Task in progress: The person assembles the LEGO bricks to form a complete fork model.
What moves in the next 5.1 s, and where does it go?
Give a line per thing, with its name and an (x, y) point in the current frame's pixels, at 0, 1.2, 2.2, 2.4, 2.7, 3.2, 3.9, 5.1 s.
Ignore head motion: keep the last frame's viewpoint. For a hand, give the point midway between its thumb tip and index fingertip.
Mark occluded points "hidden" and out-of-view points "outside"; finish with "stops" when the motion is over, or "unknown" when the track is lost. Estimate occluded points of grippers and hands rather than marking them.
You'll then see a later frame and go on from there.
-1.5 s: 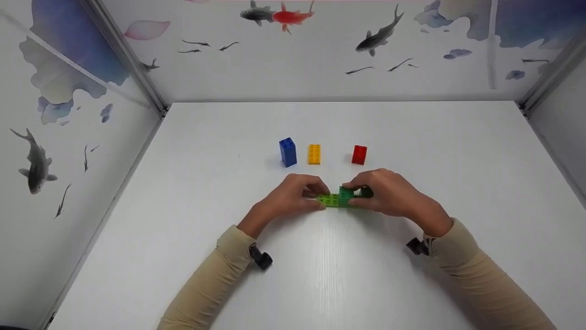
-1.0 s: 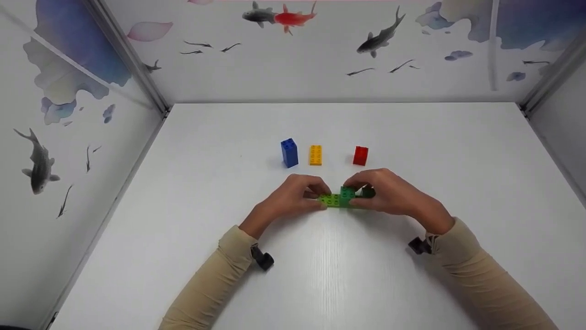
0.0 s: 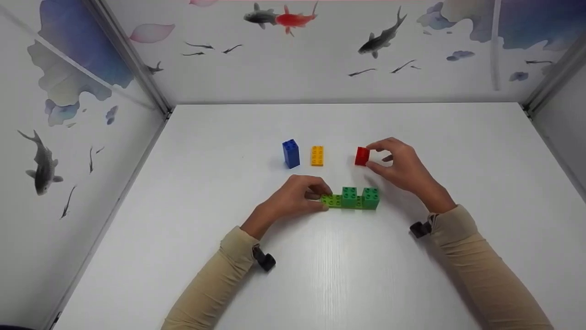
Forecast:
red square brick: (362, 156) (362, 161) (341, 171) (337, 175) (333, 183) (330, 192) stops
right hand: (371, 158) (368, 161) (346, 170) (342, 176) (337, 184) (334, 194) stops

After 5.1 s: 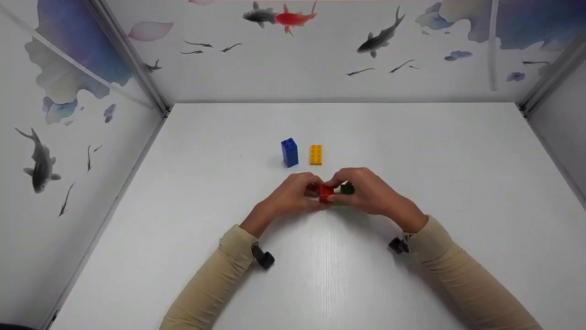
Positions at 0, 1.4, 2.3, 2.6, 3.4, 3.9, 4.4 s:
left hand: (330, 199) (331, 200) (331, 200) (332, 200) (331, 201) (327, 198) (325, 176)
right hand: (331, 197) (331, 198) (332, 198) (334, 196) (365, 200) stops

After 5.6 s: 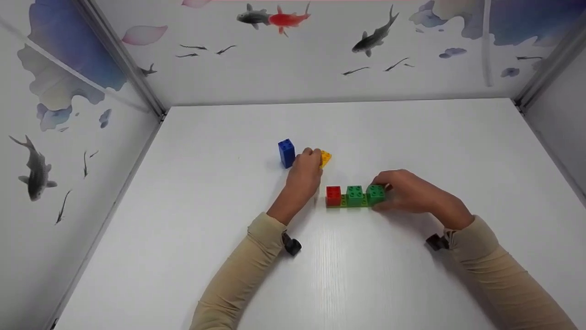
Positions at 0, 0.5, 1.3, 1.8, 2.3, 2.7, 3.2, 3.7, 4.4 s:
red square brick: (333, 195) (333, 197) (332, 182) (326, 183) (322, 183) stops
lime plate with two green bricks: (355, 198) (355, 198) (354, 185) (348, 186) (344, 185) (341, 187) stops
yellow flat plate: (324, 159) (331, 172) (338, 197) stops
left hand: (327, 167) (332, 175) (335, 192) (334, 195) (324, 191) stops
right hand: (377, 201) (376, 200) (376, 190) (370, 192) (367, 189) (365, 188) (366, 191) (365, 192) (366, 196)

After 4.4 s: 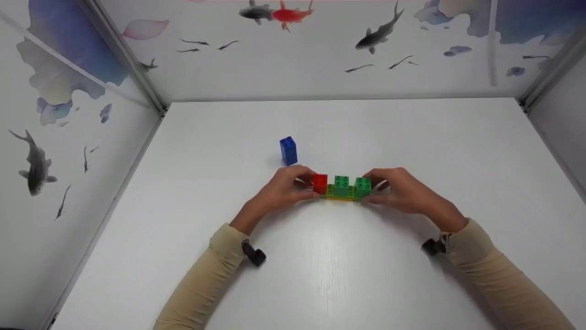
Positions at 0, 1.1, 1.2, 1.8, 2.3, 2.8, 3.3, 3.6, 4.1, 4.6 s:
left hand: (322, 189) (323, 192) (324, 192) (324, 193) (324, 194) (324, 193) (317, 180) (303, 156) (291, 146) (291, 148)

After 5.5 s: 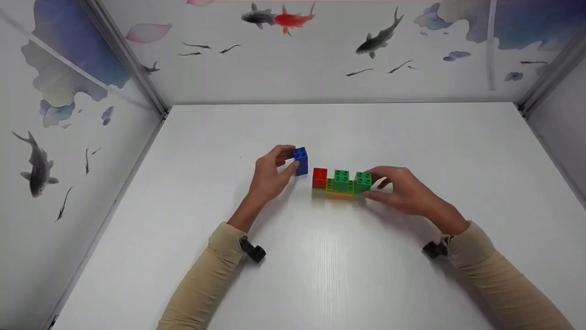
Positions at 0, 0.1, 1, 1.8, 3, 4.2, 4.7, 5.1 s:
tall blue brick: (300, 161) (304, 162) (324, 168) (334, 195) (337, 197) stops
left hand: (302, 157) (305, 159) (320, 172) (334, 185) (336, 188) (322, 178) stops
right hand: (366, 189) (367, 189) (366, 183) (365, 179) (366, 180) (367, 179) stops

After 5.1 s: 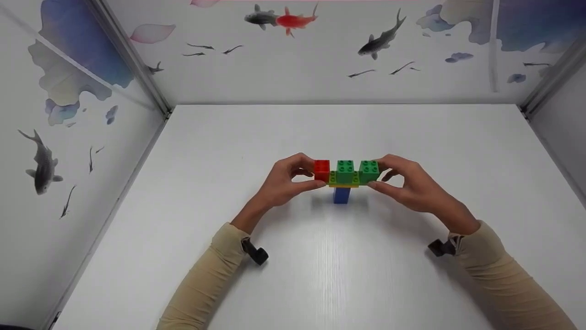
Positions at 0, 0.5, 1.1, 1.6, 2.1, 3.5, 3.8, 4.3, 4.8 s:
red square brick: (321, 171) (322, 171) (321, 171) (321, 171) (322, 168) (323, 155) stops
lime plate with two green bricks: (345, 174) (344, 175) (344, 174) (345, 174) (345, 172) (345, 161) stops
yellow flat plate: (343, 186) (344, 186) (343, 186) (343, 186) (344, 184) (344, 173) (344, 171) (345, 167) (345, 165)
tall blue brick: (342, 195) (342, 195) (342, 195) (341, 195) (343, 194) (343, 191) (343, 190) (345, 185) (345, 183)
left hand: (326, 177) (326, 179) (326, 179) (325, 178) (324, 173) (321, 159) (321, 158) stops
right hand: (372, 179) (372, 181) (373, 182) (373, 182) (373, 174) (376, 162) (375, 162) stops

